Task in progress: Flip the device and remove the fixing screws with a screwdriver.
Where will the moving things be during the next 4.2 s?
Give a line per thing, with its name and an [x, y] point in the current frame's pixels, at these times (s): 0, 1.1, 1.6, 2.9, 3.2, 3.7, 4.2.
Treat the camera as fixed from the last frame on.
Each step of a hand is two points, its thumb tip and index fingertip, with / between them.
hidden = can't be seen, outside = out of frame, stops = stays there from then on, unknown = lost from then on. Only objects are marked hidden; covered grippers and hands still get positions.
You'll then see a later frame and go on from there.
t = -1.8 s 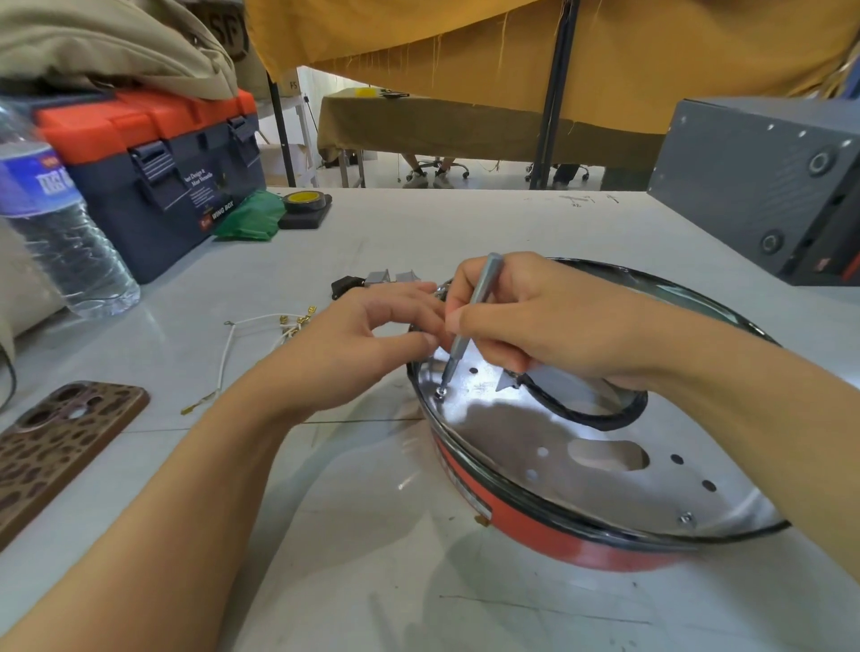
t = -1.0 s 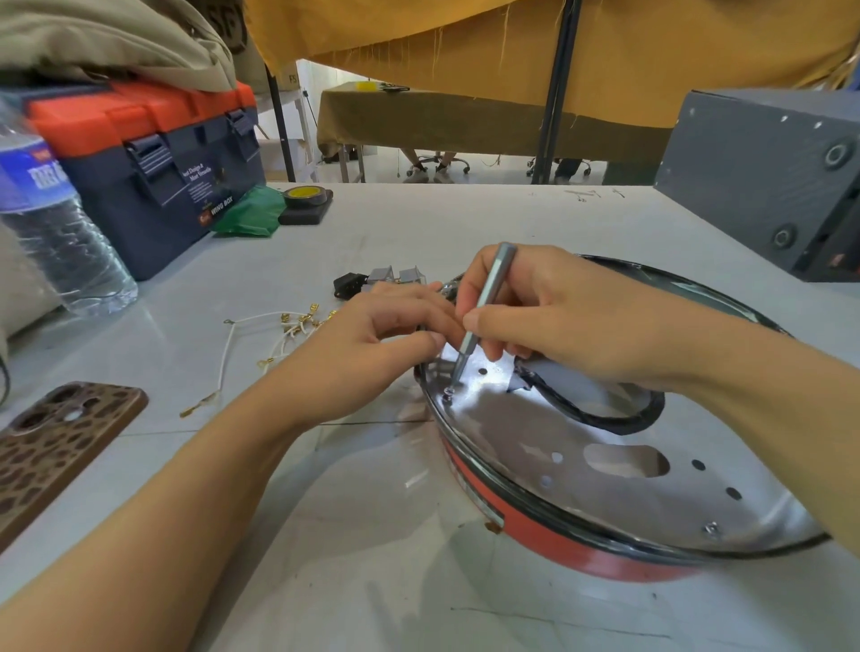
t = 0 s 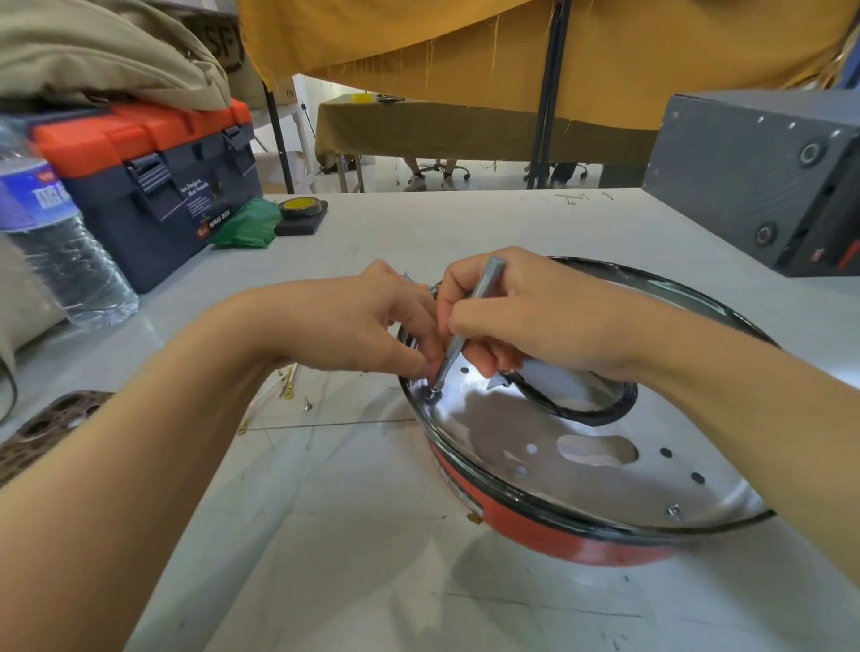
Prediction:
gray precision screwdriver: [466, 324] [469, 319] [480, 299] [484, 277] [484, 277] [486, 255] [525, 306]
round red appliance with metal plate: [591, 417] [591, 417] [591, 417] [591, 417] [591, 417] [583, 415] [573, 416]
small silver screw: [430, 395] hidden hidden [323, 399] stops
left hand: [427, 363]/[448, 379] [447, 390]/[449, 385] [441, 373]/[444, 377] [319, 390]/[340, 394] [360, 340]/[367, 345] [398, 347]/[408, 363] [424, 305]/[425, 308]
right hand: [450, 325]/[449, 339] [442, 307]/[443, 331] [450, 272]/[462, 320] [444, 239]/[457, 298] [446, 238]/[458, 296] [446, 238]/[457, 280] [499, 298]/[490, 330]

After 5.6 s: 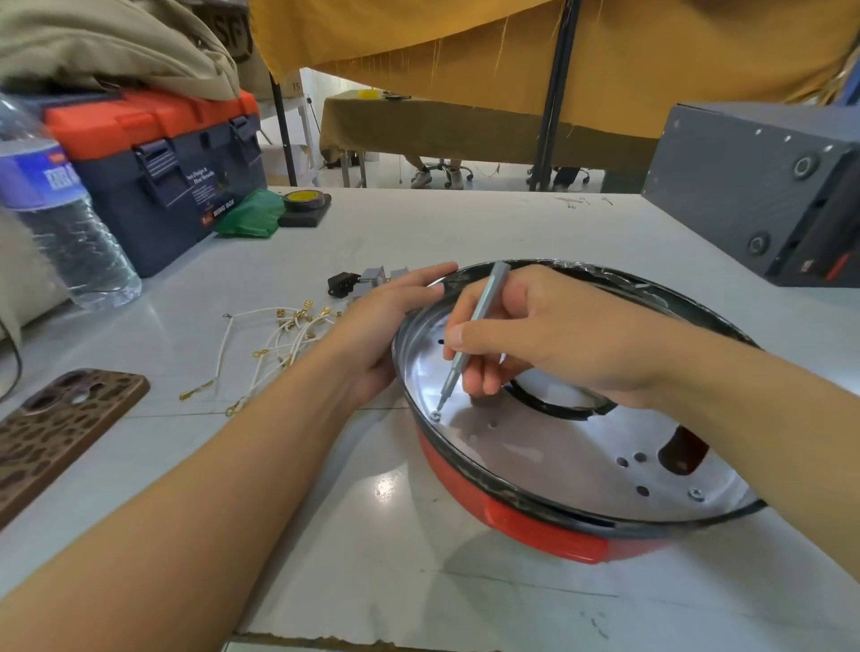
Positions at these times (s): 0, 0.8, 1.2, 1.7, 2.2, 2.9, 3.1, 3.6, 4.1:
gray precision screwdriver: [470, 336] [446, 342] [442, 340] [439, 344] [445, 343] [435, 340] [435, 340] [443, 343] [448, 339]
left hand: [445, 294]/[467, 270] [440, 305]/[455, 303] [436, 303]/[445, 310] [436, 311]/[443, 313] [434, 308]/[441, 310] [448, 308]/[458, 320] [447, 314]/[470, 323] [441, 305]/[465, 304] [434, 296]/[452, 302]
right hand: [445, 341]/[452, 362] [389, 339]/[437, 372] [396, 339]/[477, 382] [396, 344]/[447, 391] [407, 349]/[442, 377] [376, 298]/[420, 369] [392, 283]/[460, 336] [408, 307]/[476, 370] [406, 313]/[478, 373]

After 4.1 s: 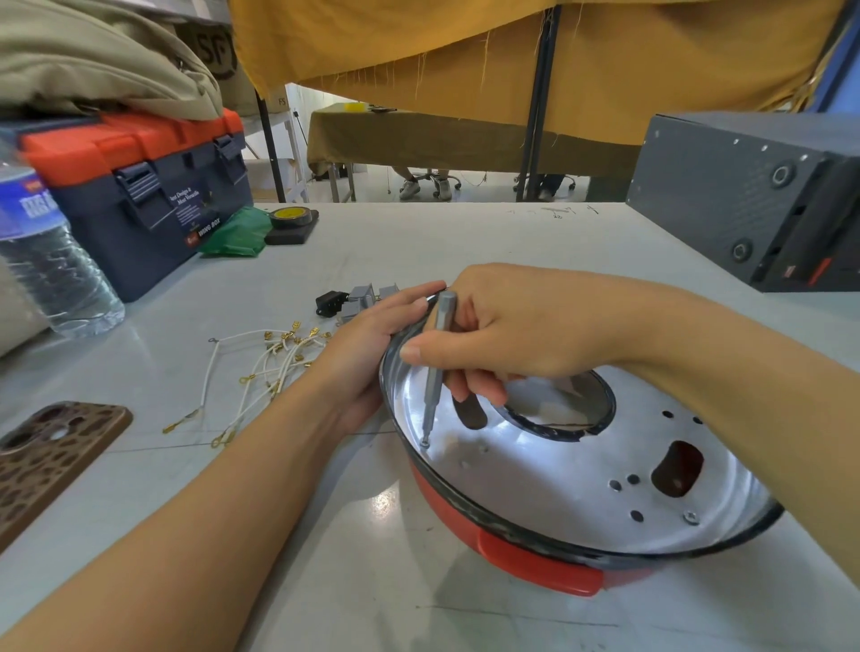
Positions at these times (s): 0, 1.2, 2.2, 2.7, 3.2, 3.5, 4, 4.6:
gray precision screwdriver: [435, 366] [423, 369] [412, 368] [432, 363] [435, 379] [442, 373] [443, 363] [443, 350]
round red appliance with metal plate: [571, 432] [568, 434] [570, 435] [570, 433] [568, 431] [566, 430] [569, 429] [563, 415]
small silver screw: [425, 444] [419, 444] [419, 445] [419, 444] [418, 447] [420, 445] [421, 439] [419, 422]
left hand: [423, 315]/[441, 319] [424, 333]/[430, 333] [432, 326]/[451, 345] [430, 315]/[455, 309] [428, 306]/[449, 284] [430, 302]/[444, 297] [448, 380]/[467, 381] [437, 365]/[454, 383]
right hand: [392, 339]/[468, 401] [399, 324]/[458, 382] [386, 364]/[400, 390] [394, 332]/[412, 385] [414, 370]/[427, 394] [425, 365]/[429, 393] [407, 347]/[429, 386] [414, 350]/[432, 378]

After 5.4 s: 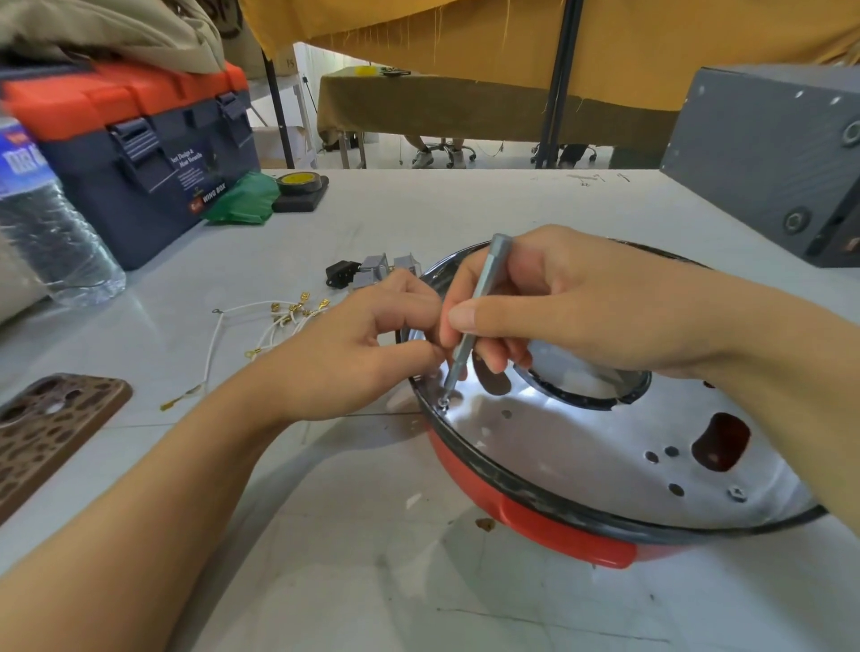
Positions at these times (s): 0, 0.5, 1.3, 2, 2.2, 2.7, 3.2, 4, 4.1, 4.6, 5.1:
gray precision screwdriver: [472, 317] [469, 315] [475, 318] [483, 321] [484, 322] [478, 318] [478, 311] [497, 275] [498, 275] [498, 274] [506, 238]
left hand: [443, 356]/[461, 366] [440, 357]/[470, 367] [448, 352]/[473, 370] [444, 369]/[457, 394] [445, 372]/[458, 400] [447, 382]/[457, 401] [451, 403]/[465, 403] [458, 396]/[458, 396] [458, 394]/[463, 399] [450, 406]/[453, 401] [449, 400]/[452, 402]
right hand: [442, 315]/[452, 350] [442, 321]/[450, 344] [453, 317]/[450, 349] [445, 306]/[448, 324] [460, 317]/[450, 315] [465, 320]/[468, 329] [464, 308]/[466, 324] [471, 264]/[498, 286] [471, 263]/[497, 284] [471, 260]/[500, 284] [468, 214]/[494, 241]

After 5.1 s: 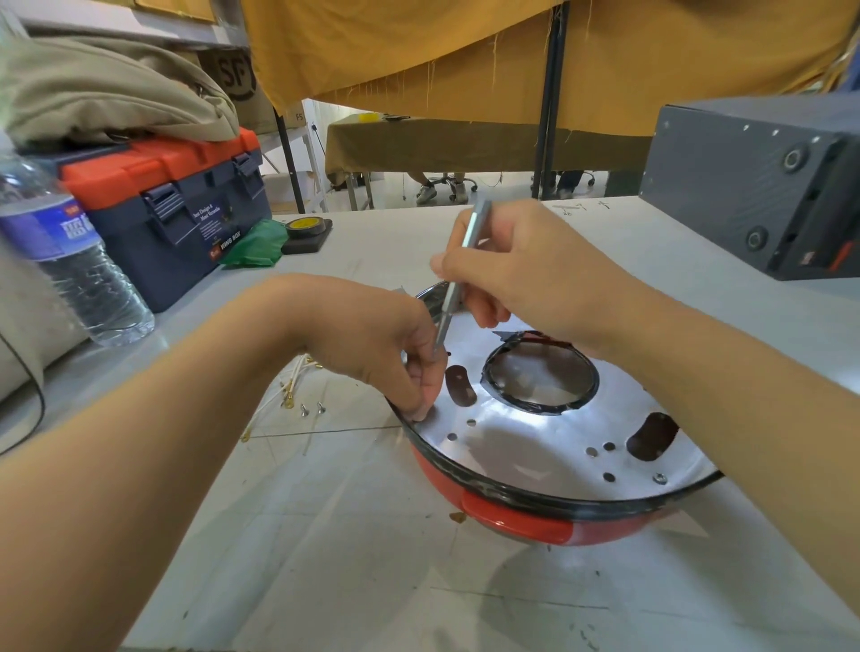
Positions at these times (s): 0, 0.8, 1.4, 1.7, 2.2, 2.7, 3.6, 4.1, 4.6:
gray precision screwdriver: [460, 274] [441, 347] [424, 349] [420, 346] [433, 350] [441, 346] [440, 342] [439, 343] [449, 318]
small silver screw: hidden [414, 419] [410, 420] [410, 420] [411, 419] [413, 419] [416, 419] [417, 423] [384, 401]
left hand: [425, 411]/[425, 411] [417, 392]/[423, 404] [425, 402]/[433, 390] [418, 393]/[427, 387] [426, 397]/[434, 397] [427, 400]/[432, 404] [422, 397]/[432, 404] [427, 398]/[432, 399] [437, 405]/[425, 407]
right hand: [429, 257]/[450, 277] [418, 342]/[427, 361] [406, 350]/[415, 365] [378, 328]/[411, 369] [381, 337]/[419, 381] [410, 334]/[426, 373] [427, 349]/[429, 361] [406, 321]/[431, 355] [414, 299]/[433, 337]

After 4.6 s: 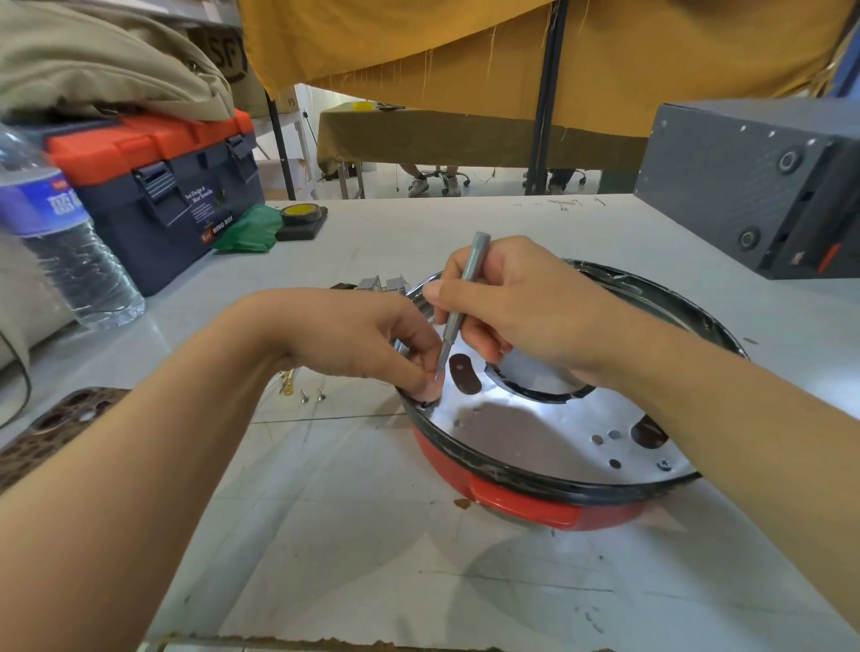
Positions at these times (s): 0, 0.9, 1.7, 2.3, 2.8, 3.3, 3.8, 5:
gray precision screwdriver: [458, 304] [518, 376] [499, 366] [474, 350] [522, 325] [521, 353] [508, 352] [451, 321]
round red appliance with metal plate: [558, 391] [561, 388] [560, 389] [542, 383] [536, 403] [528, 393] [536, 397] [577, 406]
small silver screw: [393, 385] [337, 349] [295, 408] [298, 412] [298, 412] [298, 412] [298, 412] hidden
left hand: [443, 392]/[430, 393] [340, 343]/[341, 342] [289, 393]/[307, 398] [370, 335]/[385, 350] [393, 291]/[414, 299] [394, 295]/[386, 276] [400, 305]/[412, 277] [423, 313]/[441, 285]
right hand: [423, 284]/[442, 323] [471, 380]/[450, 403] [457, 369]/[449, 398] [436, 354]/[432, 386] [497, 280]/[473, 354] [482, 336]/[484, 387] [474, 349]/[471, 378] [423, 323]/[427, 344]

